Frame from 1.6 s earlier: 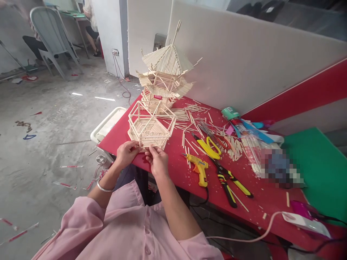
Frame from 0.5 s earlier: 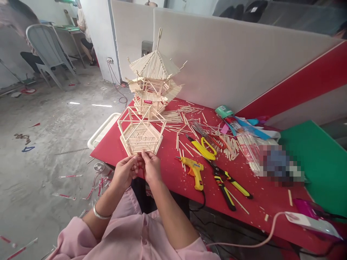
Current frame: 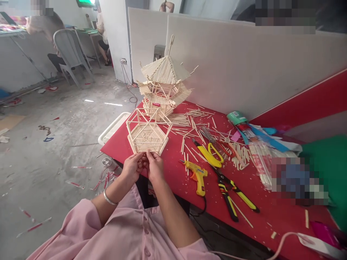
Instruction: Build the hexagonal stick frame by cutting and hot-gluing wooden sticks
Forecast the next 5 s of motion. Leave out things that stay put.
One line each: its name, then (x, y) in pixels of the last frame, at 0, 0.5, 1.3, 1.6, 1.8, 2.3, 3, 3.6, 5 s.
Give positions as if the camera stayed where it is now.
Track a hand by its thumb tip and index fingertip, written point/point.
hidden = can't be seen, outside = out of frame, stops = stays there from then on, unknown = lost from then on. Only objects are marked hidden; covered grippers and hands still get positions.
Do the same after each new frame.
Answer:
yellow hot glue gun: (197, 173) (197, 173) (200, 172) (200, 169) (180, 168) (158, 158) (153, 153) (152, 155) (150, 155)
right hand: (147, 148)/(145, 153) (162, 172)/(160, 168) (197, 184)/(201, 182) (193, 180)/(195, 177) (176, 176)/(177, 171) (157, 163)/(158, 160) (153, 156)/(156, 156) (153, 156)/(154, 154) (152, 157)/(153, 155)

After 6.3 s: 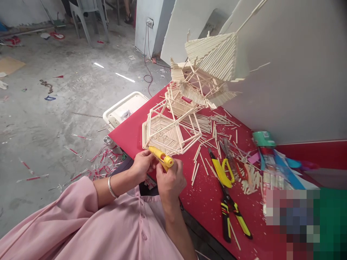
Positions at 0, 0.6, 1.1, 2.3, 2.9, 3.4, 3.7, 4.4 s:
yellow hot glue gun: (163, 158) (163, 159) (166, 161) (182, 174) (188, 176) (185, 174) stops
left hand: (159, 154)/(157, 156) (160, 154)/(157, 156) (159, 151)/(155, 155) (159, 146)/(155, 153) stops
right hand: (166, 161)/(167, 158) (166, 161)/(167, 158) (165, 162)/(169, 160) (178, 172)/(187, 171) (188, 177)/(192, 176) (188, 176)/(190, 173) stops

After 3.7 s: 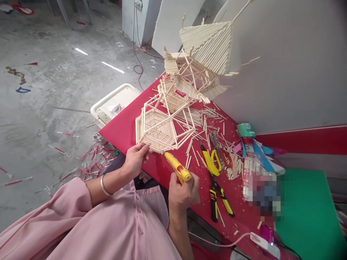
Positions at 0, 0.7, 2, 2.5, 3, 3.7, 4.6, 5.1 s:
yellow hot glue gun: (179, 168) (178, 169) (163, 156) (161, 155) (161, 155) (188, 170) stops
right hand: (182, 171)/(183, 167) (182, 171)/(183, 166) (167, 159)/(167, 155) (166, 158)/(166, 152) (166, 159)/(165, 152) (183, 175)/(189, 174) (159, 150)/(152, 155) (159, 146)/(153, 155)

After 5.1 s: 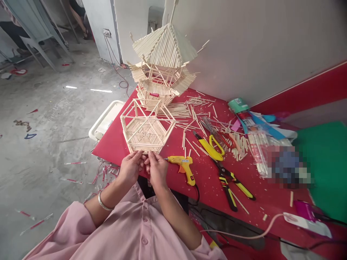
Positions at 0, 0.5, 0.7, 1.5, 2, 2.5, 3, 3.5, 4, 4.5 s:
left hand: (143, 149)/(143, 154) (143, 149)/(143, 154) (143, 149)/(144, 154) (144, 149)/(143, 157) (143, 149)/(143, 155) (144, 149)/(144, 156) (145, 149)/(144, 155) (145, 149)/(144, 155) (144, 152)/(145, 156) (128, 160)/(129, 155)

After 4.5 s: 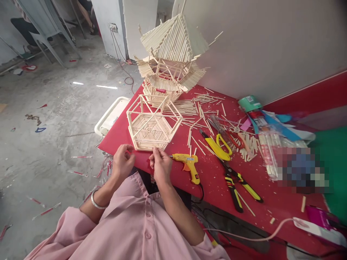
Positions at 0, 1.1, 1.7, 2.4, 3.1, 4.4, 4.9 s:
left hand: (133, 156)/(134, 151) (137, 148)/(136, 147) (138, 148)/(136, 147) (137, 148)/(136, 147) (137, 148)/(136, 147) (127, 156)/(131, 154) (132, 157)/(134, 155)
right hand: (155, 146)/(152, 156) (155, 145)/(152, 155) (155, 146)/(152, 155) (155, 146)/(151, 154) (155, 145)/(151, 155) (145, 163)/(139, 157) (146, 166)/(138, 160)

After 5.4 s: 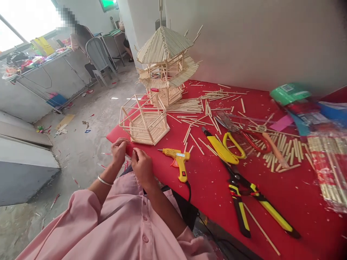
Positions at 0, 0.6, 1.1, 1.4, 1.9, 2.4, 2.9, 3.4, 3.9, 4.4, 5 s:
left hand: (126, 145)/(129, 145) (125, 147)/(127, 144) (125, 146)/(129, 145) (124, 148)/(129, 146) (126, 146)/(128, 144) (128, 139)/(128, 146) (129, 142)/(130, 143) (129, 139)/(128, 145) stops

